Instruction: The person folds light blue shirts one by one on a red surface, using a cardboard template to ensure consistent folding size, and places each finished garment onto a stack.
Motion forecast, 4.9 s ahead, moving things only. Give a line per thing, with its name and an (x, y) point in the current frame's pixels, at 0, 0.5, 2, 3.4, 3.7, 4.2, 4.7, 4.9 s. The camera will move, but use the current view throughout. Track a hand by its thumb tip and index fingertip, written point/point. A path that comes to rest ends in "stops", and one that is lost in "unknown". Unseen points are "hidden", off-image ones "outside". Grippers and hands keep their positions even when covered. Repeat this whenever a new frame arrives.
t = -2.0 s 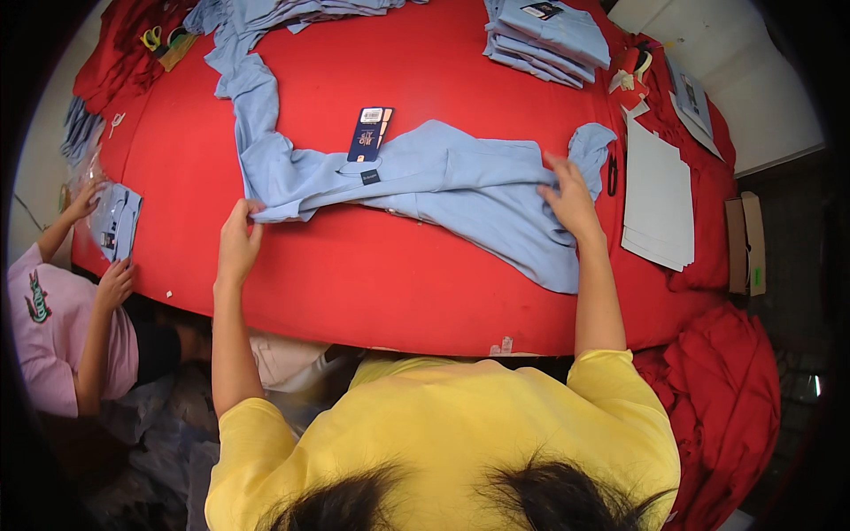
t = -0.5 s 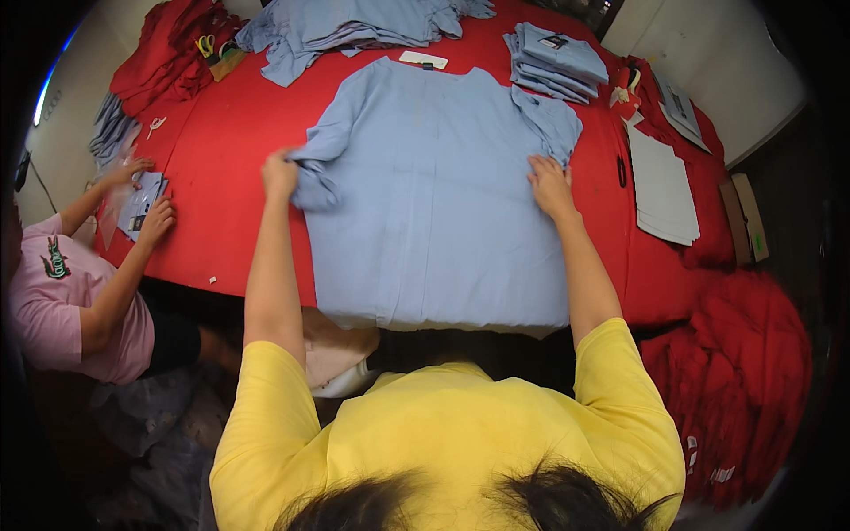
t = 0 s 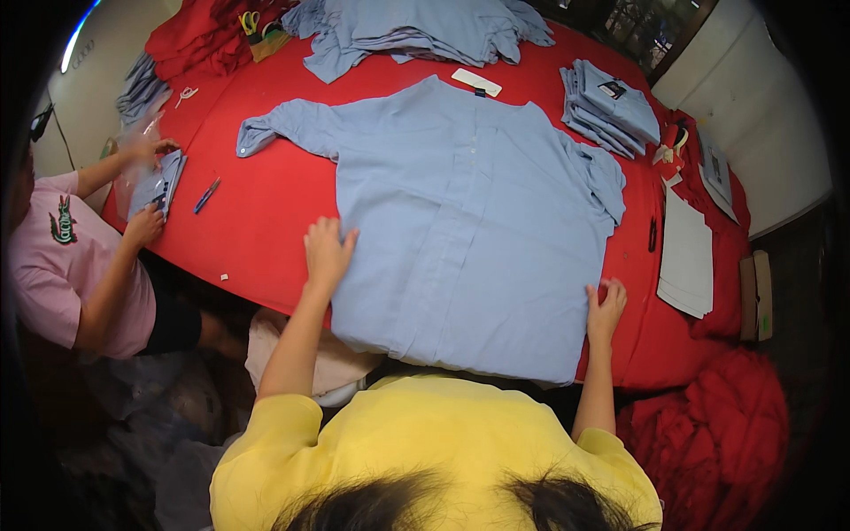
light blue buttoned shirt: (465, 232) (464, 249) (451, 259) (407, 11) outside (471, 278) (461, 242) (459, 248)
left hand: (356, 232)/(335, 229) (349, 292)/(331, 288) (263, 171)/(267, 164) unknown
right hand: (591, 289)/(603, 282) (590, 345)/(602, 349) (613, 302)/(620, 317) (683, 16)/outside (778, 186)/(765, 149) (627, 395)/(621, 375) (596, 312)/(611, 297) (599, 292)/(613, 274)

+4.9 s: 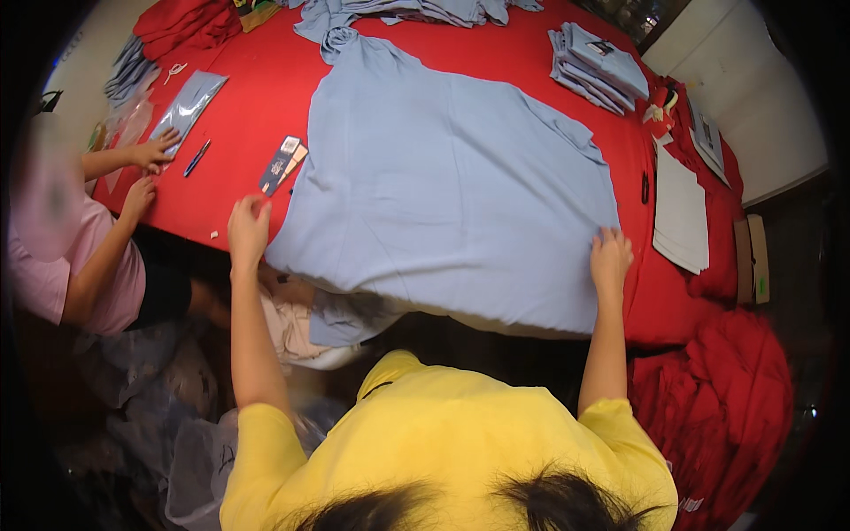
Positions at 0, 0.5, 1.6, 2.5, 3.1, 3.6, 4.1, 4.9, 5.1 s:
light blue buttoned shirt: (449, 199) (462, 196) hidden (462, 188) (473, 198) (462, 198) stops
cardboard folding sheet: (681, 210) (681, 210) (681, 210) (681, 210) (681, 210) (681, 210) (681, 210) (669, 199) (624, 128)
left hand: (266, 205)/(257, 201) (357, 62)/(352, 71) (398, 30)/(389, 17) (333, 180)/(325, 153) (292, 236)/(277, 219) (331, 184)/(322, 163) (371, 110)/(366, 96) (335, 130)/(324, 113) (302, 172)/(293, 152)
right hand: (593, 242)/(605, 224) (640, 140)/(643, 146) unknown

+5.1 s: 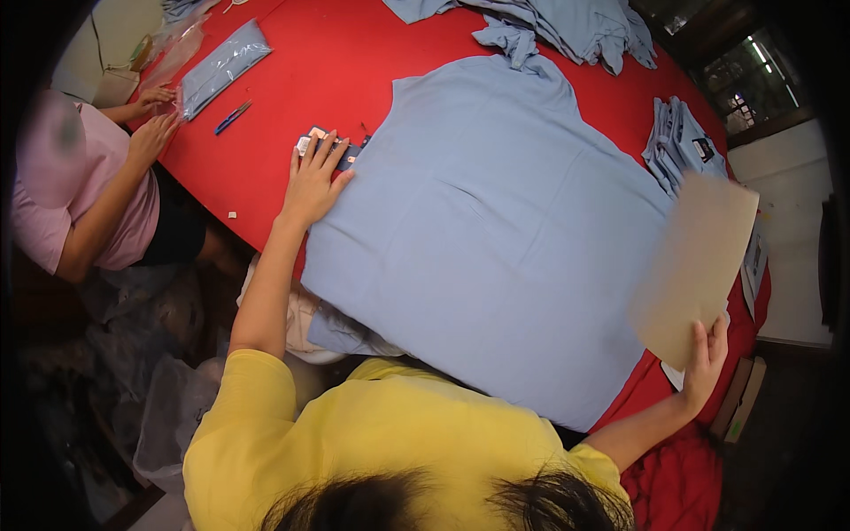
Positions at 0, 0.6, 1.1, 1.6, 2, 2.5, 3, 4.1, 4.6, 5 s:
cardboard folding sheet: (695, 268) (433, 171) (492, 247) (492, 247) (492, 247) (492, 247) (492, 247) (444, 178) (427, 175) (426, 177)
black thread snips: (679, 306) (679, 306) (679, 306) (681, 297) (559, 148) (453, 128) (701, 287) (681, 310) stops
left hand: (347, 170)/(343, 143) (370, 156)/(376, 146) (378, 150)/(370, 131) (371, 129)/(366, 125) (366, 124)/(366, 126) (334, 116)/(339, 118) (257, 324)/(255, 332) (333, 193)/(329, 178) (427, 189)/(421, 162) (425, 186)/(410, 152)
right hand: (700, 324)/(704, 300) (486, 142)/(485, 131) (605, 228)/(610, 215) (680, 296)/(678, 297) (556, 159)/(553, 144) (450, 139)/(455, 123) (683, 300)/(693, 295) (493, 156)/(504, 141) (474, 143)/(482, 126) (468, 146)/(475, 128)

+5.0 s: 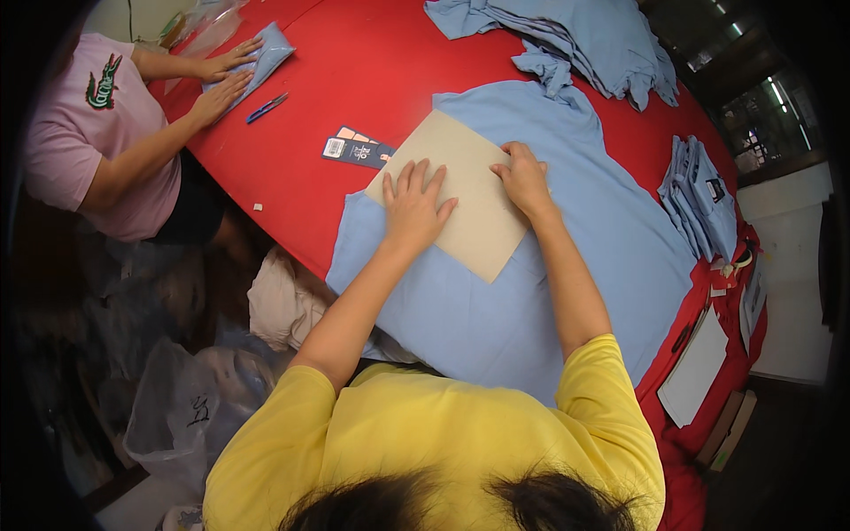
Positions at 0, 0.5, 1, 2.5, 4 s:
light blue buttoned shirt: (511, 259) (519, 253) (498, 266) (513, 296) (499, 290)
cardboard folding sheet: (454, 194) (462, 194) (459, 216) (409, 136) (409, 136)
left hand: (453, 203)/(442, 169) (457, 205)/(439, 163) (443, 204)/(420, 168) (411, 199)/(435, 172) (411, 207)/(422, 185)
right hand: (496, 168)/(504, 151) (534, 138)/(544, 123) (533, 110)/(537, 88) (649, 311)/(665, 304) (380, 403)/(376, 403)

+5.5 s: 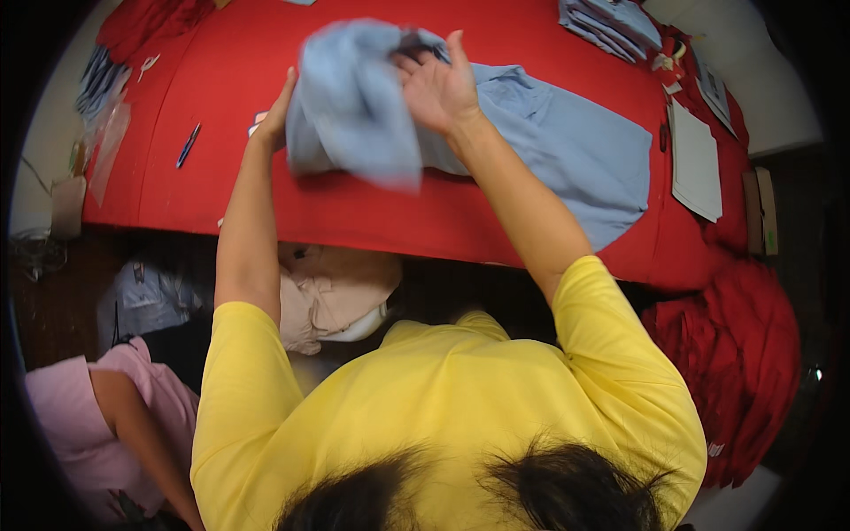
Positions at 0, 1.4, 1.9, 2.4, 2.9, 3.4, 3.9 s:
light blue buttoned shirt: (458, 139) (465, 129) (442, 116) (477, 114) (488, 138) (479, 114) (475, 117)
left hand: (290, 70)/(330, 87) (325, 103)/(313, 104) (341, 90)/(334, 72) (324, 98)/(329, 97) (479, 108)/(478, 79) (517, 129)/(511, 117) (504, 94)/(495, 62)
right hand: (446, 33)/(386, 45) (560, 80)/(567, 61) outside (561, 144)/(547, 134) (632, 188)/(652, 192) (540, 144)/(546, 123) (580, 145)/(577, 146)

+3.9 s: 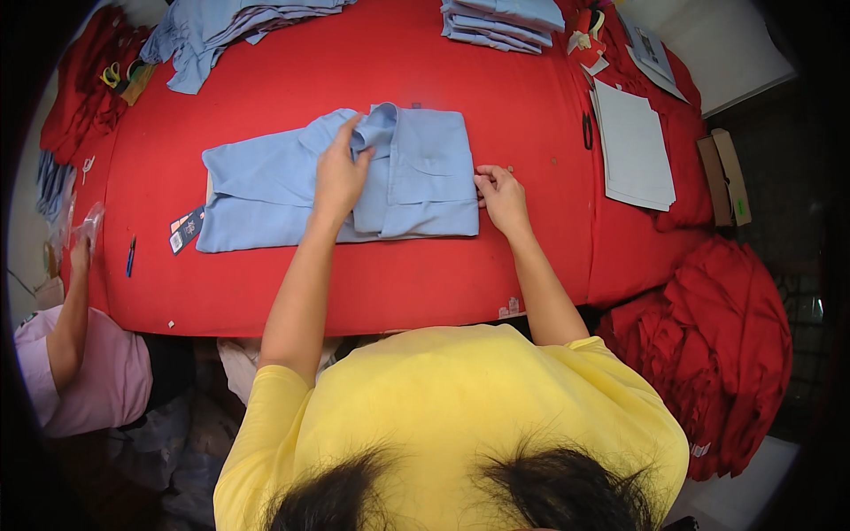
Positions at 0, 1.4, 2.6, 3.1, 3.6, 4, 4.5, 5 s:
light blue buttoned shirt: (352, 183) (352, 183) (423, 151) (421, 153) (433, 221) (429, 218) (431, 192) (436, 192)
cardboard folding sheet: hidden hidden hidden hidden (449, 131) (436, 143) (433, 128) (441, 125)
left hand: (373, 151)/(358, 118) (303, 200)/(286, 213) (365, 184)/(357, 199) (367, 193)/(351, 183) (375, 124)/(370, 129) (369, 162)/(369, 133) (379, 172)/(390, 123) (387, 173)/(396, 129)
right hand: (478, 176)/(478, 177) (376, 150)/(389, 114) (470, 202)/(475, 213) (470, 199)/(488, 193) (518, 149)/(515, 145) (483, 214)/(491, 160) (474, 198)/(488, 160) (435, 245)/(437, 186)

